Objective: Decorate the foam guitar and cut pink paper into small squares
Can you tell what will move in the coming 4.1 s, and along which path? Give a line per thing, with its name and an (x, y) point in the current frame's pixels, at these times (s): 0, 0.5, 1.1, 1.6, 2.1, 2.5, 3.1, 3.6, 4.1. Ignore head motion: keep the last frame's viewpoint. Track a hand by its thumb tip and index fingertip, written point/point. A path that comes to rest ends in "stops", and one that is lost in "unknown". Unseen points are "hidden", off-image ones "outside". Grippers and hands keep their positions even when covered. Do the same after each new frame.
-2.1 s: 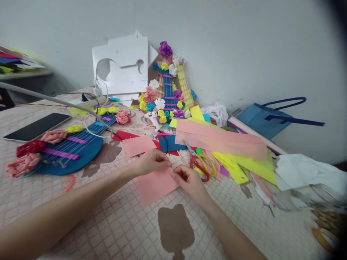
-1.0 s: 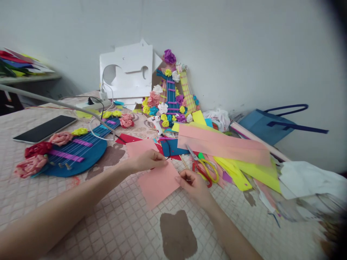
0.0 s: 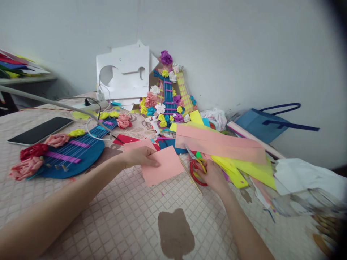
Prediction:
small pink paper square: (163, 166) (165, 169) (165, 177) (162, 182) (162, 191) (160, 185) (159, 177) (150, 162) (145, 151)
scissors with red and yellow handles: (196, 164) (204, 159) (191, 170) (189, 172) (190, 169) (187, 171) (187, 174) (189, 181) (181, 194)
left hand: (161, 166)/(156, 166) (163, 168)/(159, 169) (167, 156)/(160, 166) (166, 169)/(154, 171) (167, 180)/(160, 182) (165, 174)/(156, 176) (158, 171)/(160, 167) (149, 160)/(152, 156) (143, 148)/(145, 144)
right hand: (197, 169)/(201, 166) (196, 166)/(197, 163) (179, 173)/(185, 172) (176, 177)/(182, 175) (177, 171)/(184, 170) (175, 175)/(181, 172) (173, 178)/(180, 175) (188, 183)/(174, 182) (188, 186)/(166, 205)

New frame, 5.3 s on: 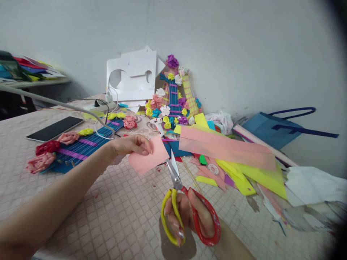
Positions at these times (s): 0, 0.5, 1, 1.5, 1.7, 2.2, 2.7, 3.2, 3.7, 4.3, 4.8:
small pink paper square: (149, 156) (148, 155) (148, 154) (149, 155) (150, 156) (151, 155) (152, 158) (154, 159) (155, 162) (155, 161) (156, 165)
left hand: (147, 156)/(149, 154) (146, 156)/(149, 154) (146, 155)/(149, 153) (147, 156)/(150, 155) (148, 157)/(151, 156) (149, 156)/(152, 156) (151, 160)/(154, 160) (151, 160)/(156, 160) (153, 163)/(158, 164) (152, 163)/(157, 163) (155, 167)/(159, 168)
right hand: (191, 188)/(171, 215) (190, 188)/(171, 216) (190, 187)/(177, 215) (189, 189)/(173, 218) (190, 187)/(172, 217) (190, 186)/(177, 211) (191, 187)/(173, 213) (191, 185)/(177, 210) (191, 186)/(175, 210) stops

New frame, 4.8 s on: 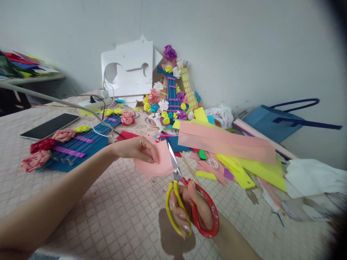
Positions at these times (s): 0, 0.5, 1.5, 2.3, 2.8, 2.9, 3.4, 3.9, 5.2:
small pink paper square: (154, 160) (154, 161) (156, 165) (142, 148) (144, 150) (144, 150) (144, 148) (142, 148) (142, 142)
scissors with red and yellow handles: (183, 188) (183, 189) (184, 188) (187, 179) (205, 175) stops
left hand: (153, 163)/(157, 164) (153, 164)/(157, 164) (155, 169)/(160, 169) (144, 138)/(145, 137) (151, 143)/(152, 143) (152, 144)/(152, 143) (149, 142)/(149, 145) (138, 145)/(138, 142) (162, 148)/(164, 150)
right hand: (190, 179)/(174, 203) (191, 180)/(173, 203) (192, 178)/(177, 202) (179, 178)/(183, 186) (208, 179)/(209, 170) (206, 180)/(208, 171) (221, 157)/(219, 158) (208, 167)/(211, 172) (220, 147)/(216, 143)

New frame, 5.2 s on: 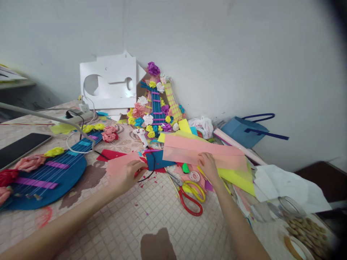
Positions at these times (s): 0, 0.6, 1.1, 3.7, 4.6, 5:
large pink paper sheet: (205, 152) (206, 153) (204, 149) (139, 214) (141, 217) (133, 241)
left hand: (145, 170)/(147, 170) (157, 168)/(160, 168) (157, 166)/(157, 154) unknown
right hand: (202, 160)/(198, 156) (198, 153)/(197, 151) (207, 146)/(204, 146) (176, 173)/(175, 173) (192, 179)/(190, 174) (203, 176)/(199, 174)

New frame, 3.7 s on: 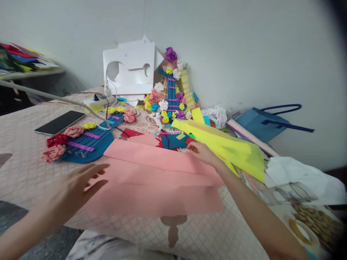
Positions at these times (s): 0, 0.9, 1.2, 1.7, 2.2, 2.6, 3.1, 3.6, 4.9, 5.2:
scissors with red and yellow handles: (198, 166) (198, 166) (198, 166) (198, 166) (195, 165) (197, 166) (216, 149) (227, 154) (223, 169) (225, 173)
large pink paper sheet: (156, 178) (158, 179) (156, 185) (154, 202) (155, 203) (154, 206) (149, 199) (151, 180) (156, 170) (155, 169)
right hand: (188, 151)/(187, 152) (204, 157)/(201, 153) (215, 154)/(211, 153) (207, 155)/(206, 155) (199, 169)/(202, 168) (201, 165)/(203, 167) (220, 151)/(219, 149) (220, 158)/(223, 153) (224, 174)/(226, 173) (225, 175)/(228, 174)

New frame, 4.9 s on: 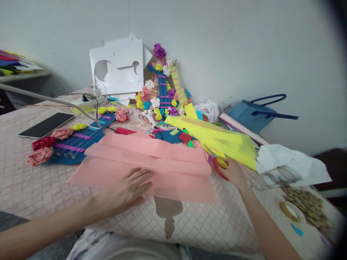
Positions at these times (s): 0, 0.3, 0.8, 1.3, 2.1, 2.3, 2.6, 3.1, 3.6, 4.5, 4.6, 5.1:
scissors with red and yellow handles: (216, 160) (218, 164) (220, 165) (220, 165) (220, 165) (220, 165) (220, 165) (218, 165) (220, 166) (240, 198) (248, 203) (261, 221)
left hand: (143, 197)/(153, 186) (140, 192)/(144, 193) (130, 194)/(140, 193) (120, 195)/(129, 191) (98, 154)/(96, 151) (98, 158)/(93, 145) (93, 158)/(89, 143) (155, 192)/(166, 188) (180, 196)/(187, 184) (195, 177)/(191, 176) (195, 177)/(192, 176) (195, 174)/(191, 173)
right hand: (218, 165)/(220, 164) (218, 166)/(221, 165) (209, 207)/(197, 196) (218, 204)/(214, 205) (210, 172)/(210, 170) (211, 175)/(211, 169) (212, 175)/(212, 168) (216, 163)/(223, 163) (218, 166)/(225, 169) (239, 201)/(239, 189) (243, 206)/(242, 193) (254, 224)/(251, 208)

